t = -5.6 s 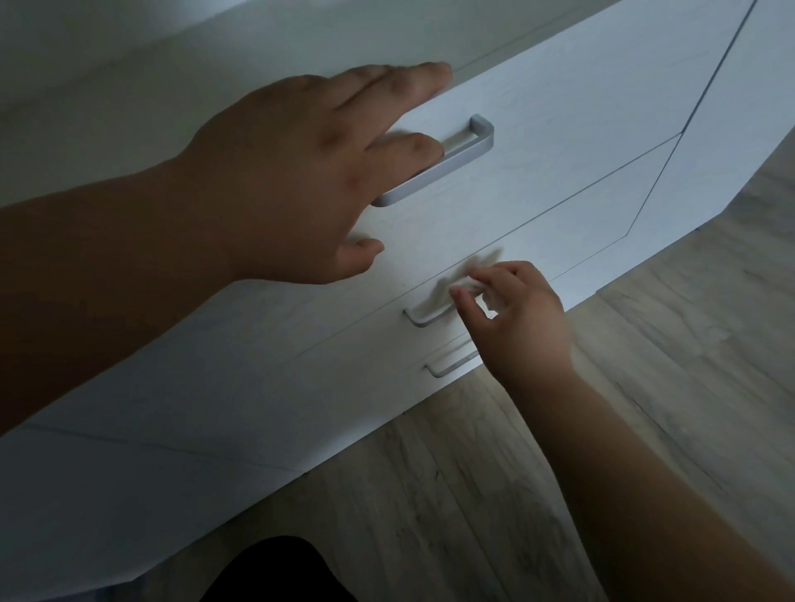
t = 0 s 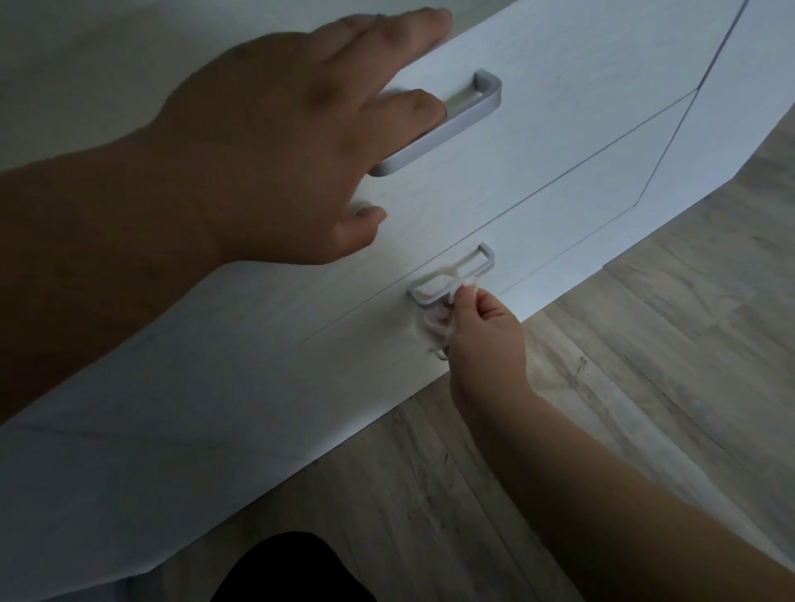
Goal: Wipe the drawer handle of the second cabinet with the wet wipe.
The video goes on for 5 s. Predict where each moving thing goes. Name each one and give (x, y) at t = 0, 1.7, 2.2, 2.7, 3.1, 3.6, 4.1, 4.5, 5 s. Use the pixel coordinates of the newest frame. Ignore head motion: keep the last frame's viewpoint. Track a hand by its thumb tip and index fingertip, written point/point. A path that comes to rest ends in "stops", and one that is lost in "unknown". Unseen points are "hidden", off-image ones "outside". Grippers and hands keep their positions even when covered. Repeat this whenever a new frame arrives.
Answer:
white wet wipe: hidden hidden hidden hidden (491, 333) (480, 329) (481, 319) (471, 332) (476, 327)

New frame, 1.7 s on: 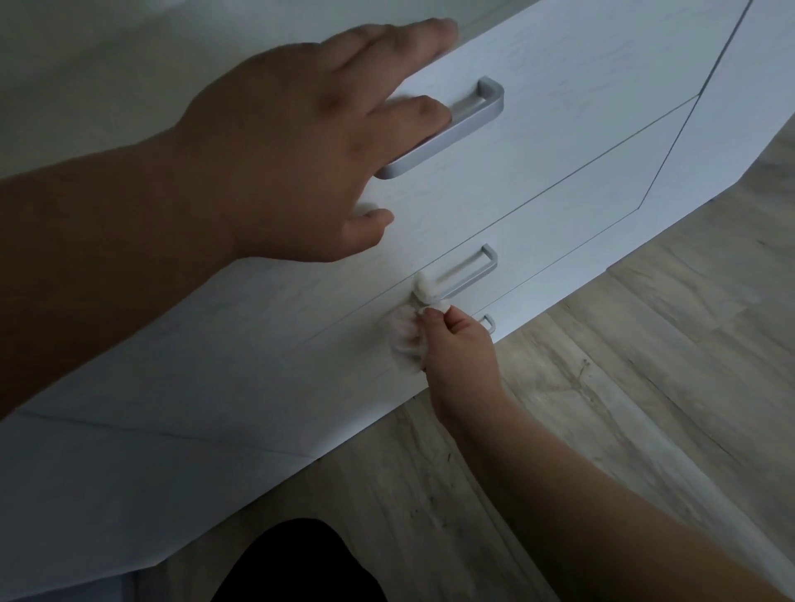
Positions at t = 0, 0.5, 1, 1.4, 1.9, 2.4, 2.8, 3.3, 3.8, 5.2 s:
white wet wipe: hidden hidden hidden (494, 334) (483, 330) (484, 320) (474, 333) (479, 327) (469, 339) (492, 328)

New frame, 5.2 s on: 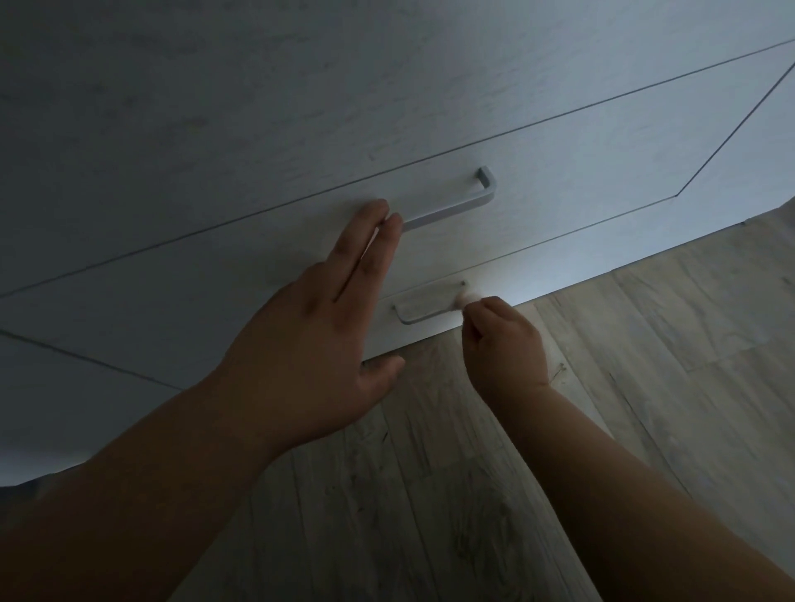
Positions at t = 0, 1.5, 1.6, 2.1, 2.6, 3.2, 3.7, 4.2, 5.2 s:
white wet wipe: (468, 299) (419, 310) (417, 311) (429, 306) (403, 315) (406, 315) (406, 317) (401, 309) (404, 317)
left hand: (407, 364)/(392, 213) (379, 379)/(380, 313) (383, 379)/(382, 311) (398, 386)/(386, 307) (365, 394)/(361, 321) (342, 391)/(347, 321) (344, 393)/(350, 329) (347, 389)/(352, 323) (337, 383)/(343, 320)
right hand: (469, 317)/(466, 323) (434, 317)/(427, 316) (428, 316)/(425, 316) (433, 312)/(427, 308) (407, 316)/(407, 315) (416, 318)/(404, 306) (420, 322)/(410, 315) (407, 316)/(409, 326) (407, 322)/(404, 324)

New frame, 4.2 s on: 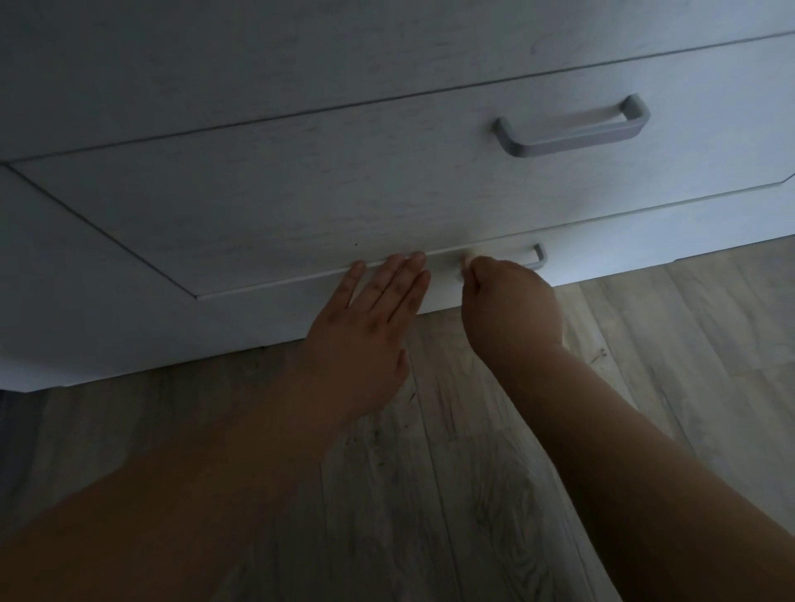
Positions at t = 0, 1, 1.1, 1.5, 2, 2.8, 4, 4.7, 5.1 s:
white wet wipe: (467, 262) (471, 271) (483, 270) (484, 269) (486, 268) (484, 263) (480, 270) (468, 266) (480, 281)
left hand: (401, 338)/(418, 268) (389, 330)/(408, 263) (390, 333)/(410, 266) (394, 341)/(413, 270) (393, 322)/(407, 253) (425, 334)/(416, 252) (392, 323)/(404, 253) stops
right hand: (475, 270)/(472, 283) (476, 276)/(468, 279) (492, 270)/(488, 284) (496, 271)/(498, 301) (493, 271)/(483, 266) (492, 266)/(485, 263) (492, 259)/(493, 292) (481, 269)/(481, 293) (492, 262)/(489, 292)

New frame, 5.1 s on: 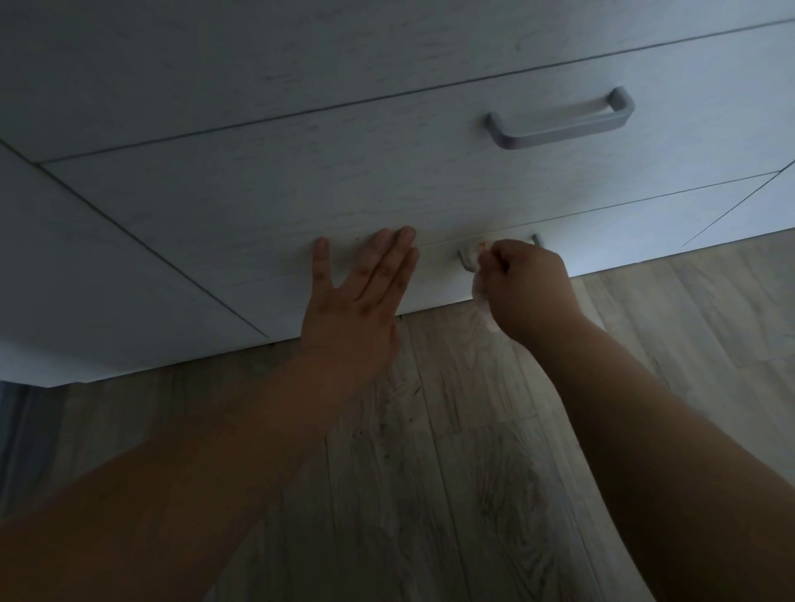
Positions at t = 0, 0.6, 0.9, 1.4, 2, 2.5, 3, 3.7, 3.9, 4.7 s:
white wet wipe: (479, 273) (478, 278) (475, 272) (480, 280) (500, 255) (530, 247) (538, 244) (533, 240) (531, 246) (534, 279)
left hand: (396, 313)/(409, 243) (393, 297)/(419, 236) (390, 296)/(421, 237) (391, 297)/(421, 239) (401, 307)/(421, 241) (431, 311)/(448, 249) (432, 312)/(455, 250) stops
right hand: (490, 254)/(488, 284) (493, 253)/(493, 280) (487, 255)/(484, 284) (493, 253)/(496, 282) (506, 252)/(508, 275) (542, 254)/(536, 257) (544, 246)/(545, 256) (541, 242)/(541, 259) (545, 258)/(533, 264) (564, 238)/(535, 269)

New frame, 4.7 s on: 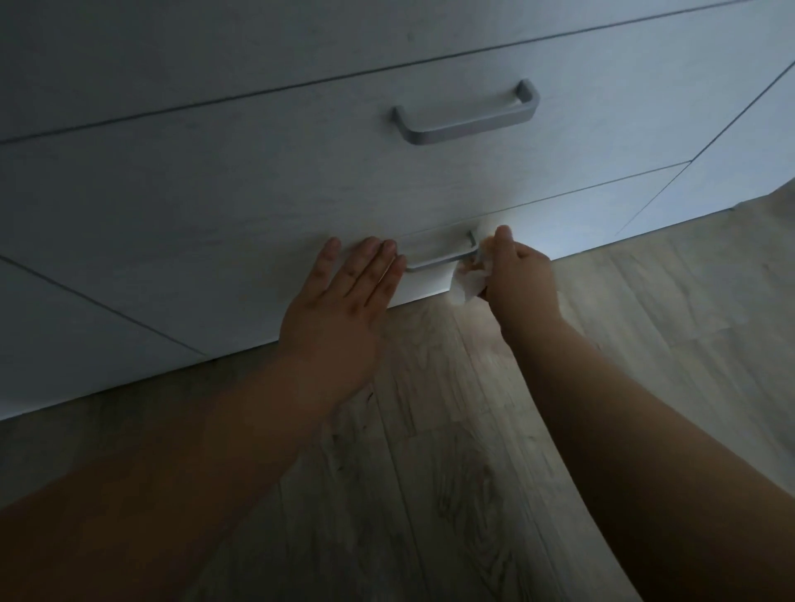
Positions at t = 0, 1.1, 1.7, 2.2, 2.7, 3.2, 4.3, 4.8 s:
white wet wipe: (472, 276) (461, 271) (447, 283) (435, 287) (404, 304) (390, 300) (377, 293) (400, 299)
left hand: (375, 313)/(391, 249) (370, 308)/(398, 248) (365, 313)/(382, 252) (343, 307)/(366, 240) (345, 307)/(361, 241) (332, 307)/(347, 243) (333, 341)/(299, 270) (342, 336)/(298, 268)
right hand: (497, 233)/(473, 266) (483, 245)/(461, 252) (454, 266)/(449, 263) (457, 260)/(445, 260) (424, 279)/(411, 276) (407, 281)/(393, 272) (388, 280)/(375, 275) (409, 286)/(403, 277)

